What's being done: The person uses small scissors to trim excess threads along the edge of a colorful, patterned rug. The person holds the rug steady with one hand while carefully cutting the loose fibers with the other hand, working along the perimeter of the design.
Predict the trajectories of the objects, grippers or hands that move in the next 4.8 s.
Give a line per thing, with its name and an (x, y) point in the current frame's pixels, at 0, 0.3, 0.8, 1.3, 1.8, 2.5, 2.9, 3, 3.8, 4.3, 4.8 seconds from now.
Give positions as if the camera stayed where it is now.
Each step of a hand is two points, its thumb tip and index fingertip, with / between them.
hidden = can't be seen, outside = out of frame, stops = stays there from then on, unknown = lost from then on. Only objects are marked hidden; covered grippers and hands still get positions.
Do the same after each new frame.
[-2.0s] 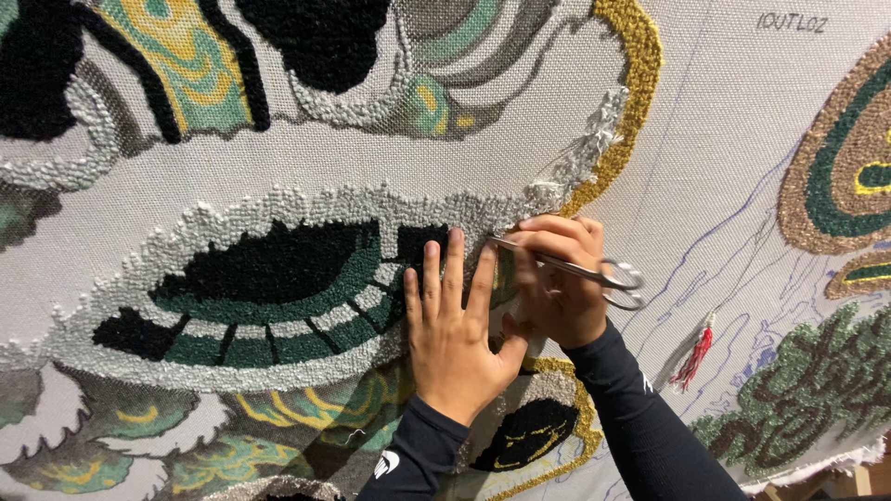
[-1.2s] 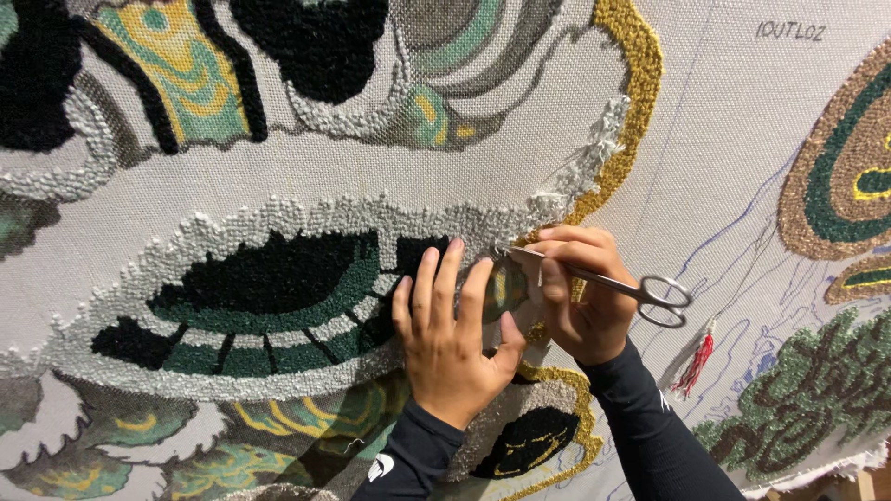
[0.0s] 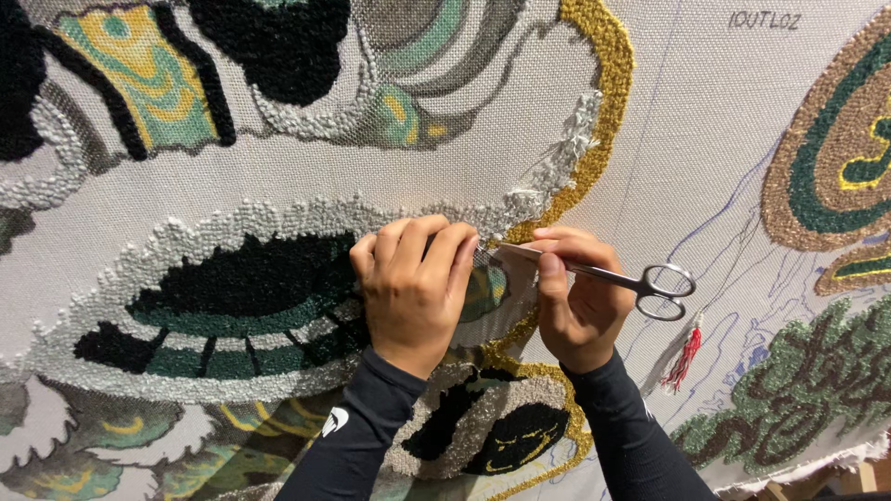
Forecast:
small steel scissors: (599, 273) (580, 273) (586, 275) (591, 273) (596, 270) (599, 270) (601, 271) (600, 272) (588, 273) stops
left hand: (475, 244)/(466, 232) (472, 241)/(463, 229) (476, 257)/(470, 247) (480, 251)/(474, 238) (478, 263)/(470, 256) (488, 247)/(482, 235) (486, 253)/(480, 244) (485, 253)/(478, 243) (473, 255)/(466, 244) (482, 285)/(463, 271) (475, 250)/(466, 246)
right hand: (548, 259)/(552, 245) (527, 260)/(532, 244) (533, 259)/(540, 246) (540, 258)/(544, 246) (545, 257)/(549, 242) (547, 256)/(553, 243) (551, 257)/(553, 243) (551, 258)/(553, 244) (535, 257)/(540, 245) stops

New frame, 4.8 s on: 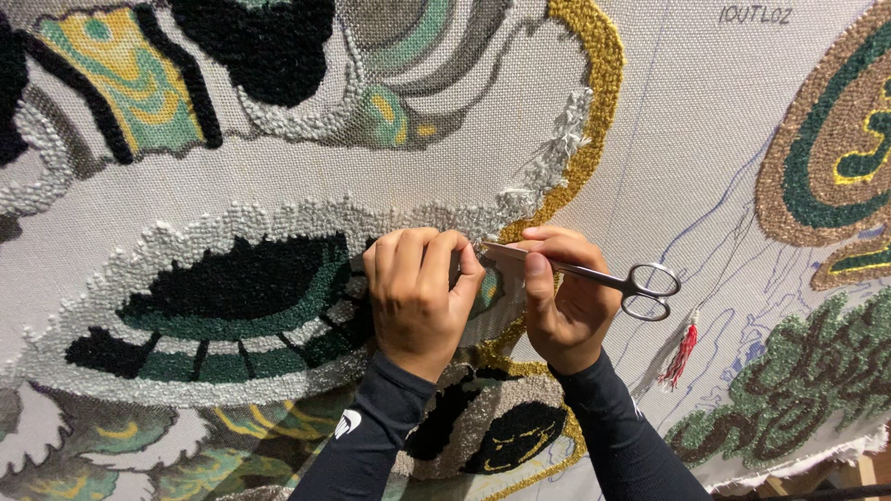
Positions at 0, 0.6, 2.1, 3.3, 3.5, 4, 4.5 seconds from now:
left hand: (468, 251)/(458, 248) (486, 287)/(474, 285) (484, 292)/(472, 286) (485, 247)/(474, 236) (484, 244)/(472, 238) (485, 259)/(472, 251) (489, 278)/(471, 290)

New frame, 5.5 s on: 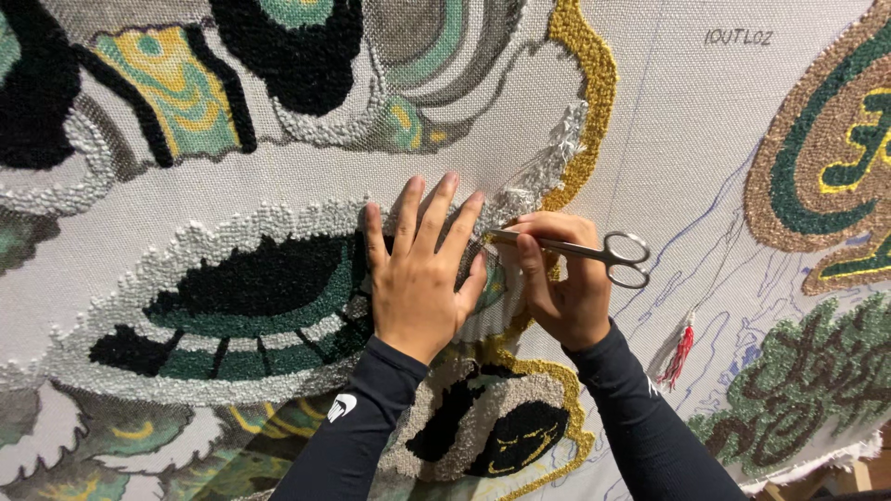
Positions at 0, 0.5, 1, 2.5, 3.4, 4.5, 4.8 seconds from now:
small steel scissors: (571, 249) (548, 241) (564, 248) (556, 248) (548, 252) (555, 249) (560, 248)
right hand: (520, 238)/(524, 228) (504, 229)/(510, 220) (513, 236)/(516, 229) (507, 233)/(511, 225) (500, 235)/(502, 229) (507, 233)/(510, 226) (509, 233)/(511, 227)

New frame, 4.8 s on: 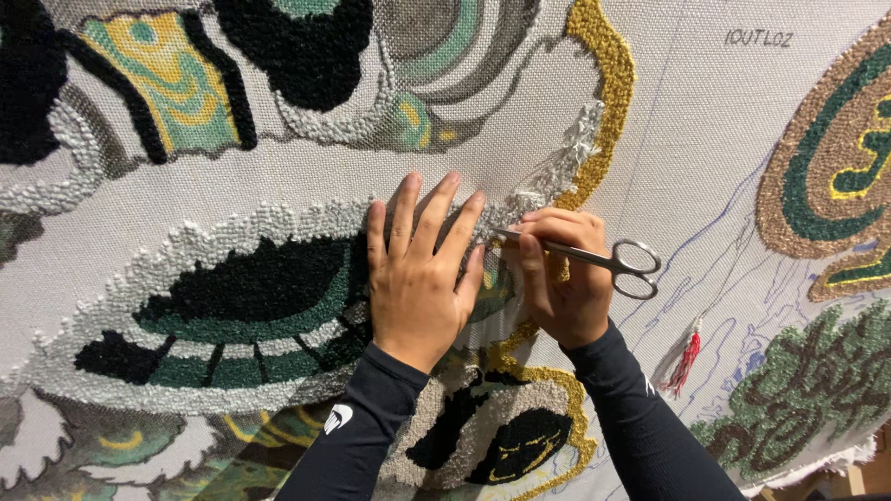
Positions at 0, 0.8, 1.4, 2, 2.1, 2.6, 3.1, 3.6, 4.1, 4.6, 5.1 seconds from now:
small steel scissors: (578, 253) (564, 253) (559, 252) (564, 251) (581, 253) (575, 253) (575, 256) (572, 257) (555, 262) (561, 263) (563, 268)
right hand: (524, 236)/(527, 230) (512, 239)/(514, 230) (509, 235)/(513, 228) (516, 235)/(522, 228) (525, 237)/(528, 228) (524, 239)/(527, 233) (523, 241)/(526, 235) (520, 241)/(523, 234) (507, 241)/(509, 235) (513, 245)/(517, 238) (515, 250)/(519, 245)

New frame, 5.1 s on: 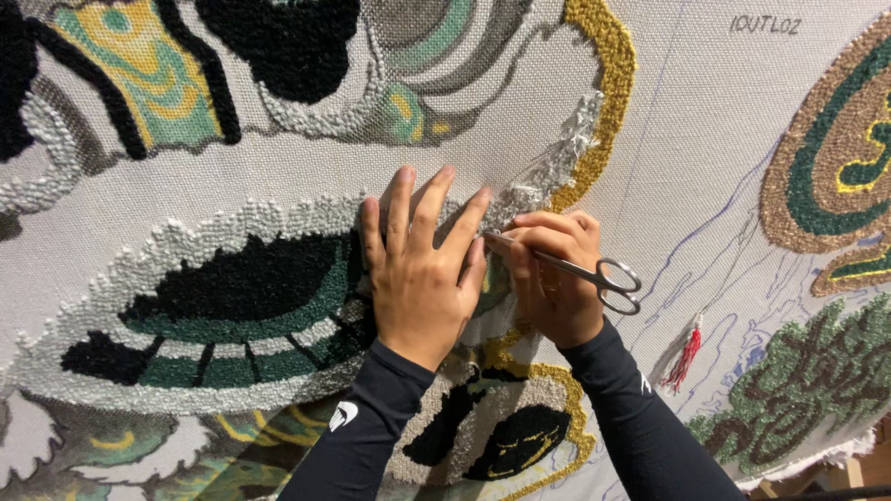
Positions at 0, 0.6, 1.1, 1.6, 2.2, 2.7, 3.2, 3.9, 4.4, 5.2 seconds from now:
small steel scissors: (565, 266) (559, 263) (566, 267) (564, 257) (557, 258) (561, 255) (579, 260) (577, 262) (597, 271) (620, 271)
left hand: (481, 242)/(485, 194) (481, 242)/(484, 194) (484, 241)/(485, 196) (487, 239)/(488, 195) (486, 241)/(485, 194) (487, 240)/(486, 195) (490, 243)/(493, 196) (491, 245)/(494, 198) (490, 249)/(496, 201) (493, 249)/(488, 249)
right hand: (515, 246)/(519, 241) (508, 244)/(512, 241) (511, 247)/(518, 239) (514, 236)/(517, 227) (510, 235)/(512, 230) (510, 236)/(515, 229) (526, 241)/(531, 234) (527, 239)/(530, 234) (538, 249)/(544, 240) (564, 254)/(568, 242)

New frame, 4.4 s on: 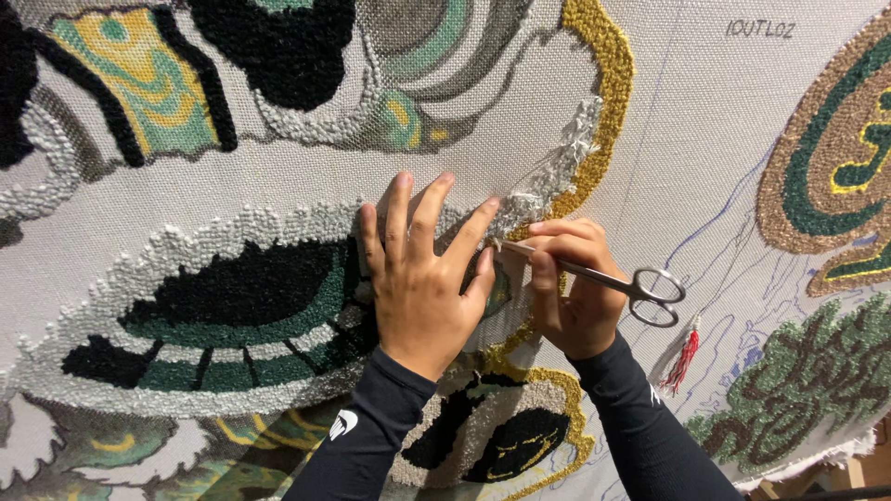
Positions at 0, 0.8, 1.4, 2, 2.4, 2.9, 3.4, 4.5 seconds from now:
small steel scissors: (596, 276) (619, 276) (616, 273) (586, 275) (586, 275) (586, 274) (555, 264) (569, 264)
left hand: (488, 253)/(494, 205) (491, 253)/(486, 253) (496, 252)/(485, 243) (487, 255)/(476, 246) (485, 253)/(477, 236) (482, 250)/(474, 234) (481, 245)/(480, 213) (481, 240)/(478, 205)
right hand: (536, 253)/(542, 244) (563, 259)/(567, 246) (563, 260)/(564, 246) (527, 257)/(534, 247) (525, 258)/(533, 245) (527, 255)/(534, 244) (506, 242)/(511, 234) (512, 247)/(518, 237)

